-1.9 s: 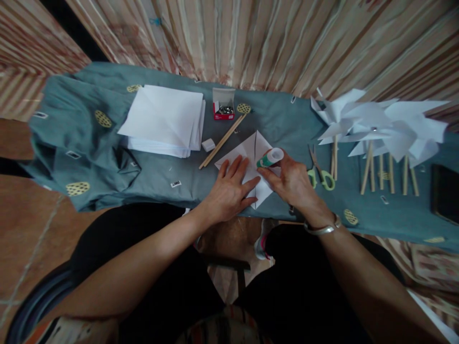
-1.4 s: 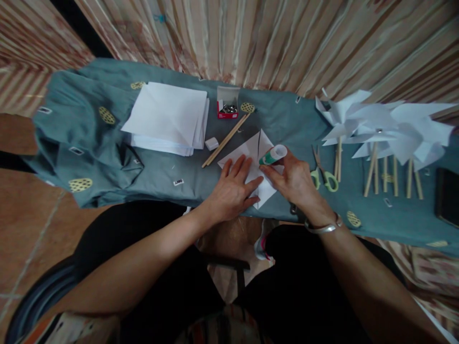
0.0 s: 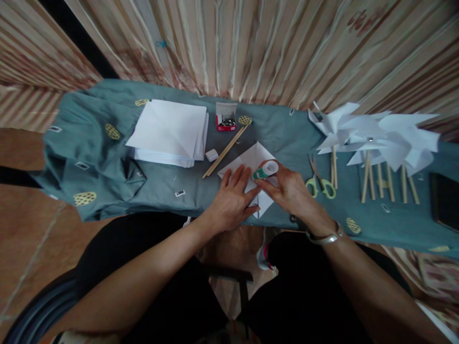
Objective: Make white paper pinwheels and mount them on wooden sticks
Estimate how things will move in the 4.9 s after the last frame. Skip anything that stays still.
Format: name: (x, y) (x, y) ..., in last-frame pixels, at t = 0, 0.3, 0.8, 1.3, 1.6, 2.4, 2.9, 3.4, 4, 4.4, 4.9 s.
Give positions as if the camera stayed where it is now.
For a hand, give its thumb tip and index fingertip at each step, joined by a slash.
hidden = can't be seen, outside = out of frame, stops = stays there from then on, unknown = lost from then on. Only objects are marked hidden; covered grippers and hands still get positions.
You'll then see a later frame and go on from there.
white paper pinwheel sheet: (252, 181) (254, 179) (255, 178) (260, 180) (259, 185) (259, 185) (259, 185) (259, 185) (259, 183) (259, 176) (260, 175)
green and white glue stick: (265, 171) (266, 172) (271, 171) (298, 146) (285, 151) (256, 158) (246, 163) (222, 167) (208, 157) (203, 161) (203, 161)
small white glue cap: (212, 155) (212, 155) (212, 155) (212, 155) (211, 154) (230, 161) (227, 166) (203, 178) (196, 175) (192, 173) (192, 173)
left hand: (256, 207)/(261, 187) (257, 207)/(261, 187) (257, 207)/(260, 188) (257, 202)/(262, 176) (215, 159)/(213, 146) (235, 169)/(237, 155) (232, 173)/(236, 161) (211, 178)/(209, 170) (222, 193)/(221, 175) (250, 205)/(256, 197) (251, 199)/(254, 196)
right hand: (257, 179)/(258, 172) (260, 181)/(259, 173) (264, 180)/(265, 172) (291, 147)/(293, 150) (293, 145)/(294, 150) (269, 159)/(268, 155) (255, 165)/(253, 162) (235, 174)/(237, 166) (277, 199)/(267, 189) (268, 214)/(261, 197) (266, 207)/(263, 190)

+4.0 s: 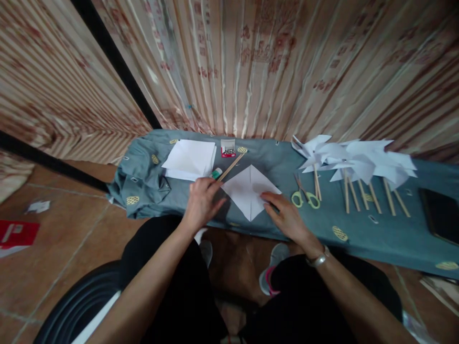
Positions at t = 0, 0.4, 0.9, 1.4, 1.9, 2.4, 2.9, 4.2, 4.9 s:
left hand: (223, 199)/(223, 186) (244, 210)/(250, 204) (244, 204)/(248, 202) (247, 197)/(247, 198) (245, 197)/(247, 196) (245, 196)/(248, 196) (246, 196)/(248, 196) (246, 200)/(247, 196) (257, 222)/(259, 214)
right hand: (265, 205)/(258, 197) (259, 217)/(253, 203) (255, 209)/(253, 197) (253, 199)/(253, 195) (256, 196)/(252, 194) (260, 200)/(251, 194) (259, 200)/(248, 192) (270, 185)/(269, 172) (273, 205)/(270, 207)

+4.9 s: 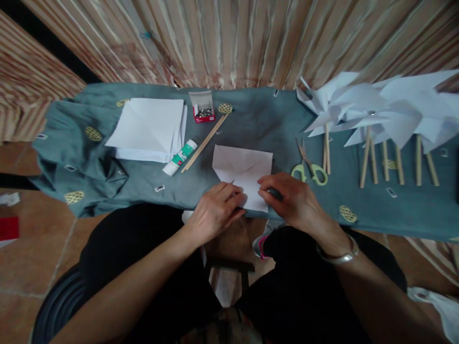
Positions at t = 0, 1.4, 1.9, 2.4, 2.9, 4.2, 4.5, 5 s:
left hand: (244, 212)/(246, 201) (236, 202)/(242, 197) (236, 203)/(242, 197) (237, 202)/(243, 197) (237, 202)/(244, 198) (218, 184)/(226, 180) (245, 214)/(247, 202) (239, 212)/(244, 207)
right hand: (264, 191)/(260, 192) (246, 184)/(243, 186) (246, 184)/(243, 187) (248, 186)/(239, 184) (247, 188)/(235, 180) (269, 184)/(267, 170) (273, 184)/(267, 176) (267, 202)/(260, 199)

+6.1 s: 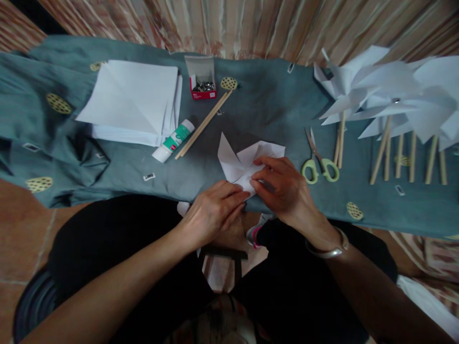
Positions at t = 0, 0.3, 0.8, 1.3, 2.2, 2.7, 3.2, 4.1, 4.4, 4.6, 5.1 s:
left hand: (243, 204)/(253, 197) (243, 203)/(253, 197) (244, 204)/(252, 197) (245, 204)/(253, 197) (243, 205)/(249, 198) (232, 193)/(240, 188) (249, 208)/(255, 196) (242, 208)/(246, 204) (241, 207)/(249, 197) (241, 208)/(254, 197) (243, 209)/(253, 201)
right hand: (256, 179)/(251, 184) (257, 179)/(252, 183) (257, 179)/(251, 183) (257, 180)/(248, 180) (263, 183)/(244, 176) (276, 155)/(269, 141) (286, 179)/(272, 172) (264, 192)/(260, 192) (253, 184)/(251, 187) (253, 180)/(248, 185) (251, 179)/(247, 180)

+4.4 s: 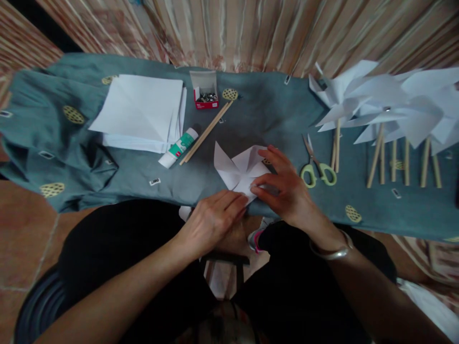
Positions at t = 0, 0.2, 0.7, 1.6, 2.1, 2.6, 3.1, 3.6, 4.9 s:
left hand: (243, 210)/(251, 201) (244, 212)/(255, 200) (245, 212)/(255, 204) (244, 212)/(255, 203) (245, 213)/(253, 203) (245, 212)/(255, 203) (245, 212)/(254, 203) (240, 207)/(249, 197) (207, 165)/(211, 150)
right hand: (254, 188)/(253, 191) (254, 184)/(250, 189) (253, 184)/(249, 185) (253, 184)/(247, 188) (253, 185)/(244, 187) (252, 185)/(240, 181) (253, 187)/(235, 178) (256, 188)/(239, 181) (253, 183)/(241, 179)

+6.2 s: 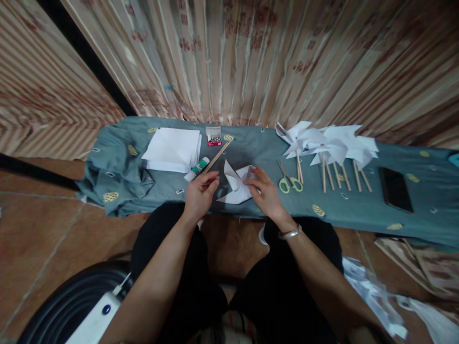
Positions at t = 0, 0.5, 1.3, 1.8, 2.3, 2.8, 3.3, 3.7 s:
white paper pinwheel sheet: (239, 184) (241, 186) (237, 182) (239, 180) (238, 179) (239, 180) (239, 181) (233, 176)
left hand: (219, 181)/(219, 173) (224, 188)/(218, 171) (231, 178)/(223, 169) (238, 181)/(233, 177) (241, 182)/(236, 177) (244, 184)/(239, 178) (242, 183)/(237, 177) (233, 177)/(227, 171)
right hand: (251, 187)/(241, 184) (259, 183)/(259, 170) (251, 180)/(256, 165) (252, 176)/(255, 163) (242, 179)/(252, 160) (243, 181)/(252, 161) (242, 180)/(252, 161) (260, 170)/(264, 160)

